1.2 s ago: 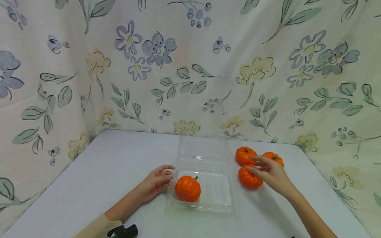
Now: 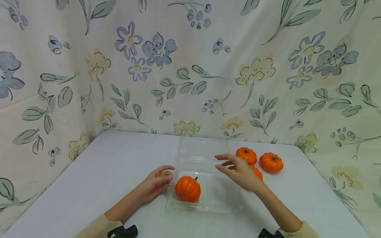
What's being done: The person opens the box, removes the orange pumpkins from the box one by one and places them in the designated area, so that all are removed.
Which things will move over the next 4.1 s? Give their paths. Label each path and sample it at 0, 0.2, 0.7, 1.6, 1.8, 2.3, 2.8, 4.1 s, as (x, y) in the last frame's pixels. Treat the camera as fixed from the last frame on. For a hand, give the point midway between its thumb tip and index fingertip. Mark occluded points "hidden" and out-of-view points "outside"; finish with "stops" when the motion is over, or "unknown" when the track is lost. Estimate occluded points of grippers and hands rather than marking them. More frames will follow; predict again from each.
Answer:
right hand: (216, 164) (211, 165) (202, 170) (191, 180) (189, 182) (185, 186) (191, 185) (194, 186)

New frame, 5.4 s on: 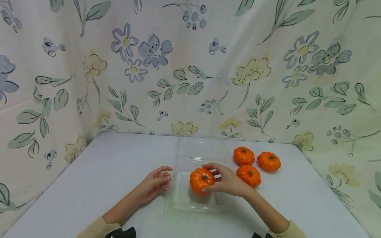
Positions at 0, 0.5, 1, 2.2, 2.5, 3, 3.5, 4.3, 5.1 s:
small orange pumpkin: (202, 181) (209, 179) (216, 179) (237, 175) (244, 174) (254, 174) (262, 173) (270, 171) (275, 173)
right hand: (203, 178) (209, 177) (217, 176) (240, 173) (247, 172) (257, 171) (267, 172) (274, 170) (279, 171)

